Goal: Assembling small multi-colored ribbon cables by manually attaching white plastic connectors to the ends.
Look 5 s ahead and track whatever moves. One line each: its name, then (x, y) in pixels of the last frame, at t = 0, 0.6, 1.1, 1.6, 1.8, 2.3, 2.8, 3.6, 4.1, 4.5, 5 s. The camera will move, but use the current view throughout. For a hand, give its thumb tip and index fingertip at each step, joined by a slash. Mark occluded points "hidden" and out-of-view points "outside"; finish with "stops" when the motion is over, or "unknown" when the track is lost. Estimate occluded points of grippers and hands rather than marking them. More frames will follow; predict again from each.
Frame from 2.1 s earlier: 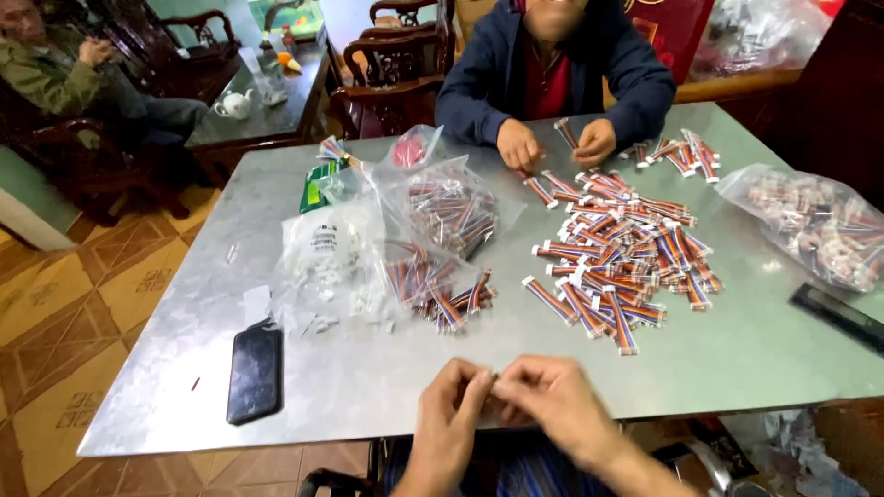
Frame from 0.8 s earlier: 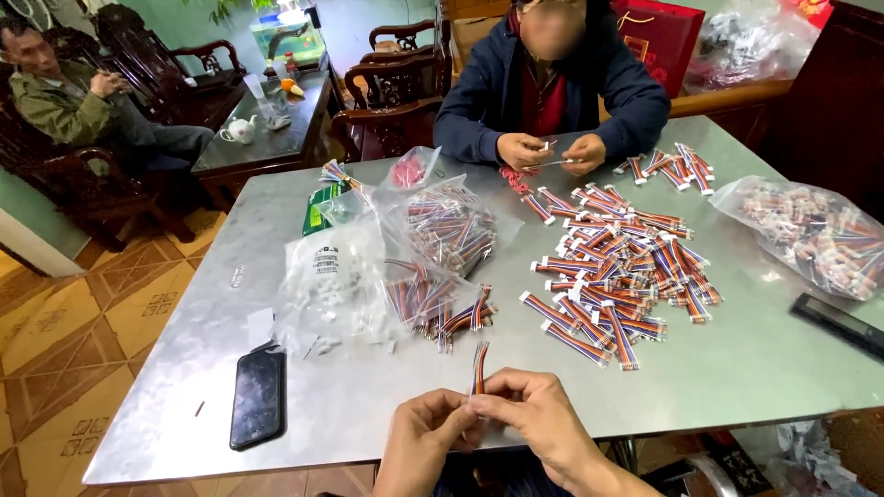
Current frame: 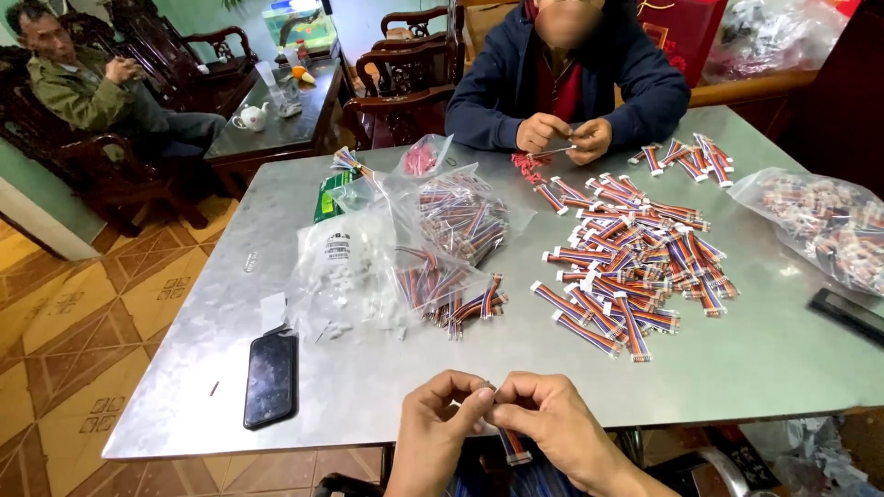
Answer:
multi-colored ribbon cable: (508, 431) (485, 393) (505, 380) (512, 377) (510, 380) (507, 385) (505, 390) stops
white plastic connector: hidden hidden hidden (457, 373) (469, 375) (480, 377) (484, 381) (490, 389) stops
left hand: (491, 392)/(489, 396) (475, 379)/(471, 396) (404, 333)/(394, 336) (470, 380)/(462, 366) (475, 378)/(477, 377) (474, 372)/(486, 360) (479, 374)/(491, 367) (483, 389)/(495, 377) stops
right hand: (487, 409)/(502, 425) (480, 393)/(477, 402) (499, 380)/(504, 395) (506, 377)/(513, 392) (500, 380)/(498, 388) (499, 385)/(492, 394) (500, 386)/(495, 398) (502, 391)/(508, 409) (497, 397)/(507, 411) stops

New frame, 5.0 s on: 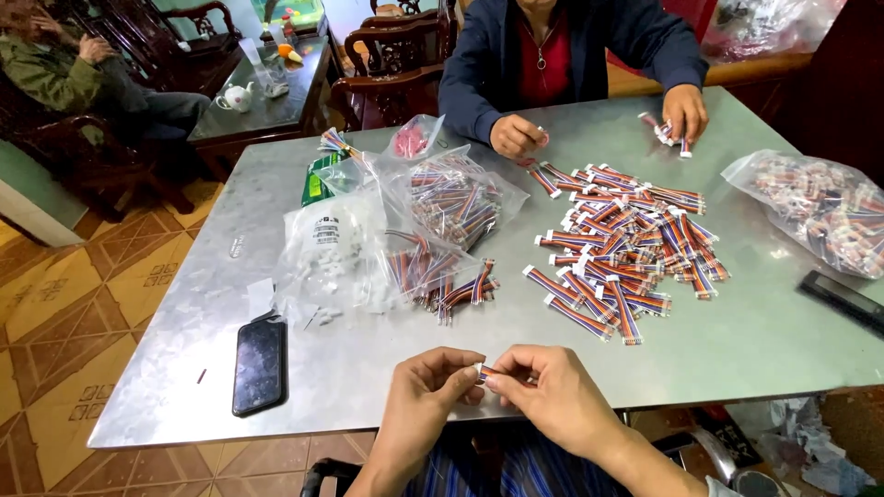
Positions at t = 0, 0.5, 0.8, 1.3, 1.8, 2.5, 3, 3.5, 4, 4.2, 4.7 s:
multi-colored ribbon cable: (497, 376) (498, 373) (498, 375) (494, 372) (489, 379) (549, 336) (521, 328) (580, 310) stops
multi-colored ribbon cable: hidden hidden hidden hidden hidden hidden hidden (487, 344) (499, 362) (502, 376) (512, 417)
white plastic connector: (479, 373) (479, 370) (478, 373) (483, 368) (480, 372) (532, 331) (538, 324) (543, 316) (549, 308) stops
left hand: (478, 369)/(485, 363) (476, 365)/(485, 361) (473, 367)/(482, 361) (480, 362)/(490, 377) (478, 359)/(481, 380) (468, 287)/(463, 293) (496, 331)/(483, 293) (486, 368)/(487, 377) (503, 392)/(502, 398) (502, 403)/(502, 410) (499, 373)/(488, 384)
right hand: (487, 380)/(492, 393) (485, 376)/(489, 391) (488, 375)/(490, 394) (486, 375)/(488, 389) (482, 384)/(486, 397) (536, 329)/(547, 335) (510, 325)/(504, 320) (524, 331)/(520, 332) (490, 367)/(500, 379) (492, 365)/(508, 382) (491, 390)/(501, 405)

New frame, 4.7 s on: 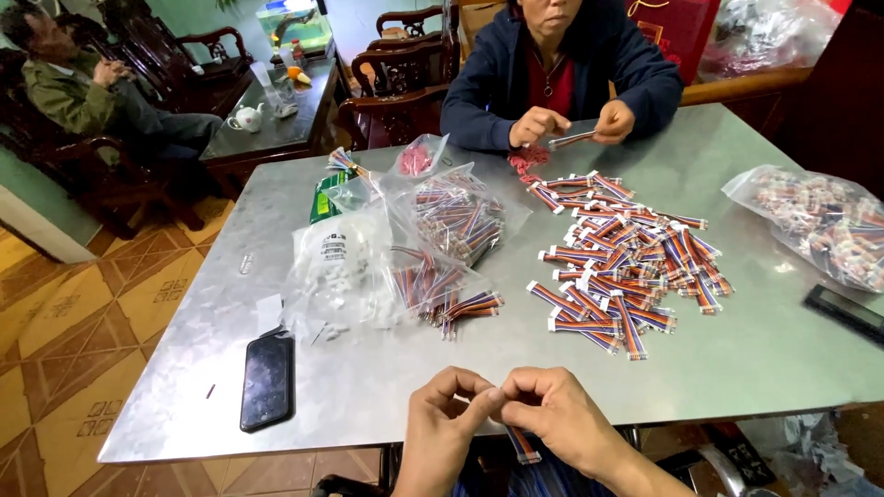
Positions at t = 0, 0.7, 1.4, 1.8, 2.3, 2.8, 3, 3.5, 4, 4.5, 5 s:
multi-colored ribbon cable: (517, 435) (508, 367) (502, 370) (503, 375) (506, 372) (509, 371) (508, 372) (509, 376) (502, 389) stops
white plastic connector: hidden hidden hidden hidden hidden hidden hidden (464, 374) (476, 381) (482, 386) (485, 391)
handful of white plastic connectors: hidden hidden (335, 266) (339, 291) (381, 339) (397, 365) (397, 365) (387, 368) stops
left hand: (503, 390)/(493, 401) (345, 325)/(354, 288) (341, 301)/(356, 261) (368, 310)/(359, 305) (406, 340)/(396, 339) (432, 365)/(410, 353) (423, 357)/(417, 355) (469, 377)/(469, 370) (470, 378)/(482, 364) (478, 379)/(489, 372) (480, 383)/(491, 381)
right hand: (495, 407)/(506, 422) (506, 373)/(506, 383) (503, 373)/(503, 386) (504, 377)/(504, 388) (504, 377)/(506, 388) (506, 376)/(511, 390) (507, 376)/(512, 390) (506, 379)/(506, 391) (498, 390)/(492, 398) (496, 393)/(492, 402) (498, 394)/(507, 416)

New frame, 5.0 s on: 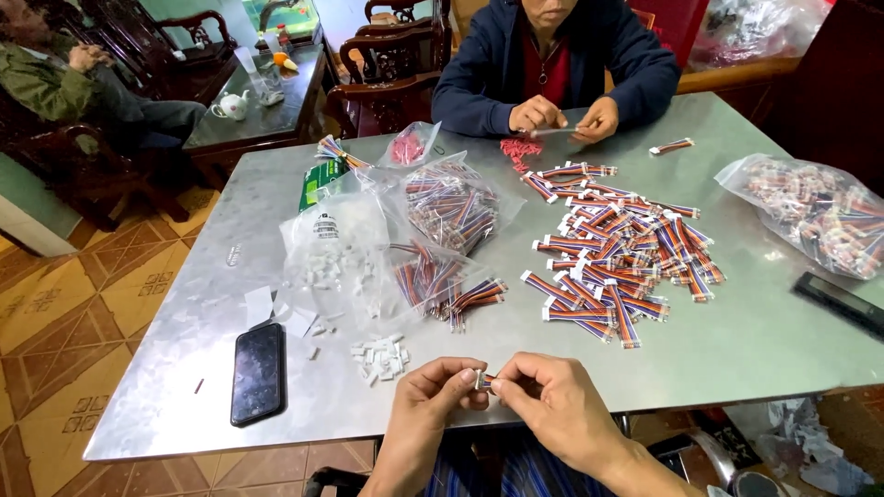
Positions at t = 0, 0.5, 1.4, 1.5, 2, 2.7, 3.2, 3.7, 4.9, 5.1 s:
multi-colored ribbon cable: (497, 382) (500, 387) (500, 392) (499, 392) (495, 388) (489, 385) (490, 383) (524, 360) (555, 317) (555, 317)
white plastic connector: (481, 380) (483, 384) (484, 387) (485, 387) (483, 383) (480, 379) (482, 378) (507, 353) (534, 292) (534, 292)
left hand: (476, 371)/(486, 370) (478, 379)/(489, 372) (480, 387)/(490, 382) (481, 386)/(491, 383) (479, 383)/(489, 380) (474, 370)/(485, 382) (475, 370)/(480, 391) (492, 358)/(491, 358) (475, 358)/(473, 364) (462, 371)/(463, 375)
right hand: (493, 383)/(502, 405) (499, 387)/(504, 407) (491, 390)/(493, 405) (491, 387)/(493, 404) (486, 391)/(488, 405) (485, 386)/(483, 403) (483, 390)/(485, 400) (510, 362)/(514, 377) (490, 376)/(470, 362) (480, 339)/(481, 320)

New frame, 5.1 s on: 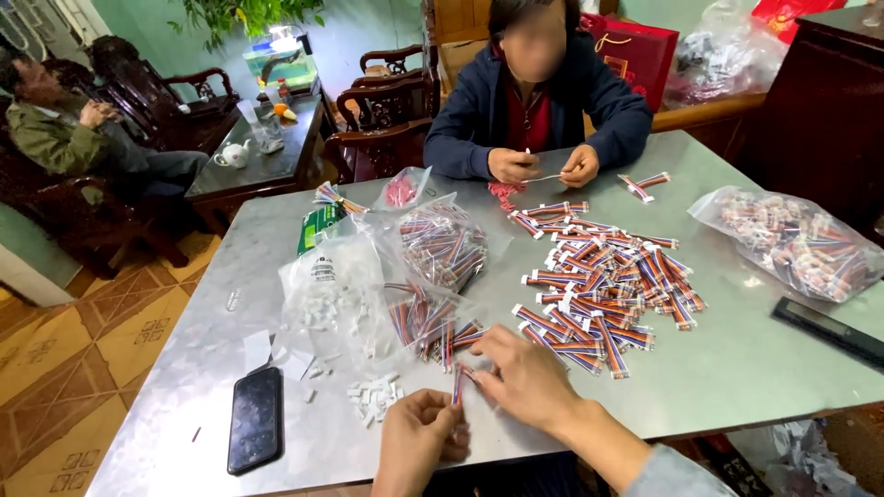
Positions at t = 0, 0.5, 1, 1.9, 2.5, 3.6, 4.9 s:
multi-colored ribbon cable: (457, 387) (431, 383) (473, 400) (490, 473) (473, 428) (478, 413) (489, 419)
left hand: (458, 408)/(459, 412) (435, 408)/(420, 382) (478, 431)/(452, 387) (480, 428)/(472, 436) (465, 417)/(460, 424) (458, 423)/(460, 416) (468, 414)/(479, 403)
right hand: (474, 374)/(474, 355) (471, 336)/(465, 346) (466, 414)/(473, 419) (467, 444)/(488, 460) (466, 428)/(471, 448) (479, 413)/(476, 428) (486, 415)/(492, 437)

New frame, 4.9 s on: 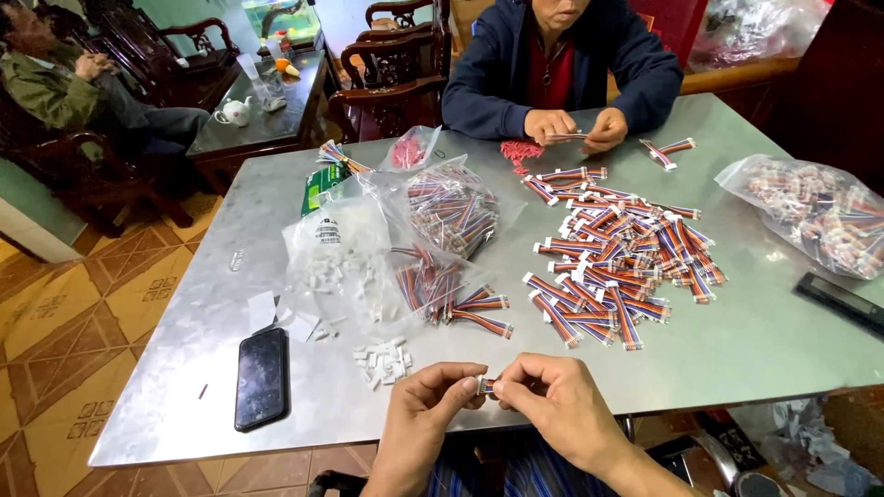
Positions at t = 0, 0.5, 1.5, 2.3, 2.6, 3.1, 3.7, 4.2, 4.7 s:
multi-colored ribbon cable: (497, 387) (499, 389) (499, 390) (491, 385) (567, 305) hidden hidden hidden hidden
multi-colored ribbon cable: (483, 323) (483, 323) (483, 323) (483, 323) (483, 323) (477, 323) (476, 340) (490, 355) (497, 379)
left hand: (476, 381)/(487, 371) (482, 389)/(489, 375) (476, 385)/(487, 378) (479, 376)/(484, 393) (474, 364)/(474, 343) (476, 343)/(453, 300) (497, 370)/(485, 368) (488, 382)/(490, 388) (497, 410)/(492, 424)
right hand: (494, 383)/(499, 404) (498, 388)/(507, 410) (490, 398)/(486, 397) (484, 389)/(494, 409) (548, 308)/(552, 308) (503, 330)/(504, 331) (483, 355)/(480, 332) (481, 379)/(484, 382) (484, 375)/(501, 388)

